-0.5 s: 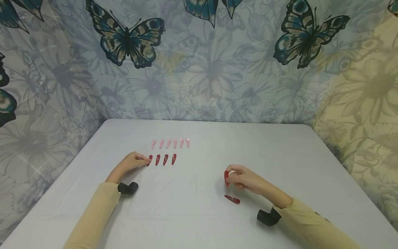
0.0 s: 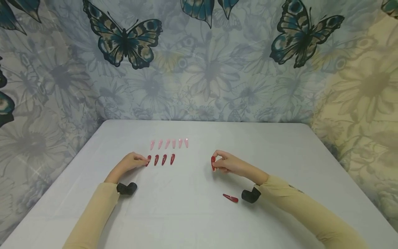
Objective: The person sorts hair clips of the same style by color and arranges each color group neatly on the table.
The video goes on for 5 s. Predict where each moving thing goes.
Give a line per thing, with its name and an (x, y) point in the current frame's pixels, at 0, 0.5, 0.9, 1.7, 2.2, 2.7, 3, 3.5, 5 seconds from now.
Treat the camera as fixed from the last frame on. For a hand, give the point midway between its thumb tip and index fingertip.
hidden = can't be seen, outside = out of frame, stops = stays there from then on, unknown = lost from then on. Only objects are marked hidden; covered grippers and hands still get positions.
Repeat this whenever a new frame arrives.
red snap hair clip: (213, 163) (193, 160) (182, 158) stops
red snap hair clip: (231, 198) (231, 198) (231, 198) (231, 198) (231, 198) (231, 198) (231, 199) (226, 181) (195, 156)
right hand: (217, 165) (198, 161) (188, 158) (186, 159) (195, 159) (233, 197) (235, 199) (230, 186) (198, 155)

